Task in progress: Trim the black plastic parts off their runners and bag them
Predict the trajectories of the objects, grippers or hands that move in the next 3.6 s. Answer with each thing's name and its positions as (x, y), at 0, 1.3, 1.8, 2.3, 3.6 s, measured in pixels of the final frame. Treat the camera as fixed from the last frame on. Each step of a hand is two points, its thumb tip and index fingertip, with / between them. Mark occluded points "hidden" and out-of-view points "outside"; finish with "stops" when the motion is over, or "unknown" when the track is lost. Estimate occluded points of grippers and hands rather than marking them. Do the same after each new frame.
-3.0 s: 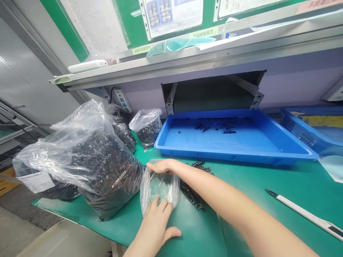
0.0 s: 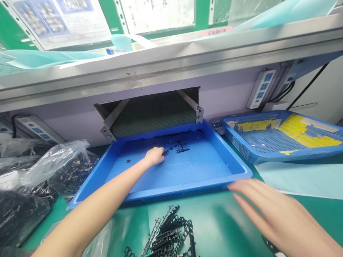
left hand: (165, 158)/(163, 155) (227, 244)/(227, 236) (140, 152)/(137, 149) (159, 141)/(157, 139) (57, 137)/(51, 141)
right hand: (225, 182)/(215, 178) (262, 232)/(249, 217) (201, 149)/(196, 148) (175, 144)/(175, 142) (152, 114)/(154, 110)

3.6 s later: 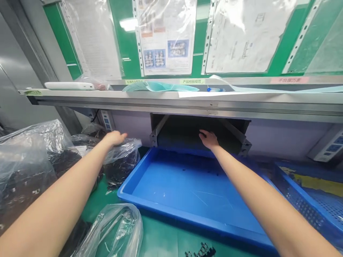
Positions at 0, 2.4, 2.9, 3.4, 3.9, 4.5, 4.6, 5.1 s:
left hand: (127, 133)/(122, 135) (134, 135)/(129, 141) outside outside unknown
right hand: (199, 134)/(200, 130) outside outside unknown

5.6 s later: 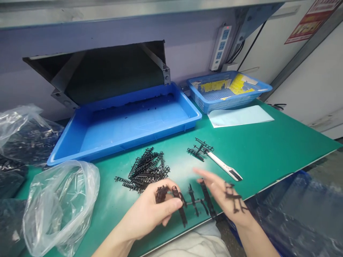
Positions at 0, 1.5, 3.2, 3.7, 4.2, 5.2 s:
white and black craft knife: (223, 165) (223, 165) (223, 165) (223, 165) (215, 159) (162, 194)
pile of black plastic strips: (146, 170) (146, 170) hidden (146, 177) (152, 171) (144, 173)
black plastic runner: (234, 198) (259, 215) hidden hidden hidden hidden
left hand: (184, 198)/(179, 198) (206, 155)/(205, 156) unknown
right hand: (209, 184)/(195, 173) (231, 194)/(226, 195) unknown

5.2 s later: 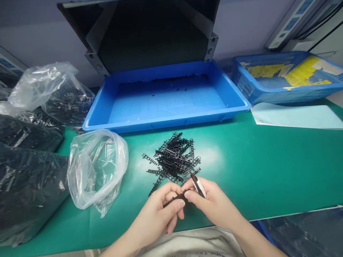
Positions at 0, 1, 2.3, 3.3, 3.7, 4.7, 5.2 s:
white and black craft knife: (199, 186) (181, 200) (194, 179) (180, 192) (184, 184) (191, 178) (190, 189)
small bunch of black plastic strips: (176, 199) (169, 195) (165, 192) (158, 187) (153, 187) (142, 177) (144, 191)
left hand: (184, 197)/(183, 198) (170, 193)/(170, 191) (174, 188)/(179, 185) (171, 185)/(171, 185) (165, 180)/(165, 186) (154, 169)/(157, 171) (156, 182)/(158, 182)
right hand: (187, 189)/(183, 192) (180, 202)/(170, 188) (179, 177)/(182, 184) (178, 193)/(172, 180) (181, 183)/(176, 169) (190, 174)/(182, 178) (177, 186)/(181, 188)

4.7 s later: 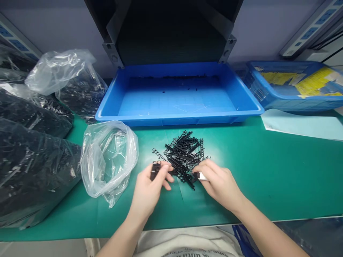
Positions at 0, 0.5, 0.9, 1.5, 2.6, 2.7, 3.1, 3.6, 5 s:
white and black craft knife: (202, 176) (199, 186) (202, 187) (190, 193) (192, 186) (185, 186) (181, 193) (181, 193) (193, 190)
small bunch of black plastic strips: (155, 171) (156, 184) (166, 188) (167, 188) (162, 189) (163, 189) (163, 189) (163, 189) (164, 175)
left hand: (168, 164)/(169, 166) (169, 177)/(169, 177) (179, 181)/(183, 184) (181, 186)/(179, 184) (171, 187)/(167, 191) (175, 190)/(168, 194) (176, 189)/(171, 189) (175, 189)/(168, 195) (163, 175)/(165, 170)
right hand: (204, 172)/(194, 175) (189, 183)/(191, 185) (191, 189)/(187, 185) (193, 194)/(182, 182) (184, 185)/(179, 172) (184, 187)/(176, 173) (183, 194)/(172, 183) (183, 195)/(173, 182) (187, 187)/(182, 174)

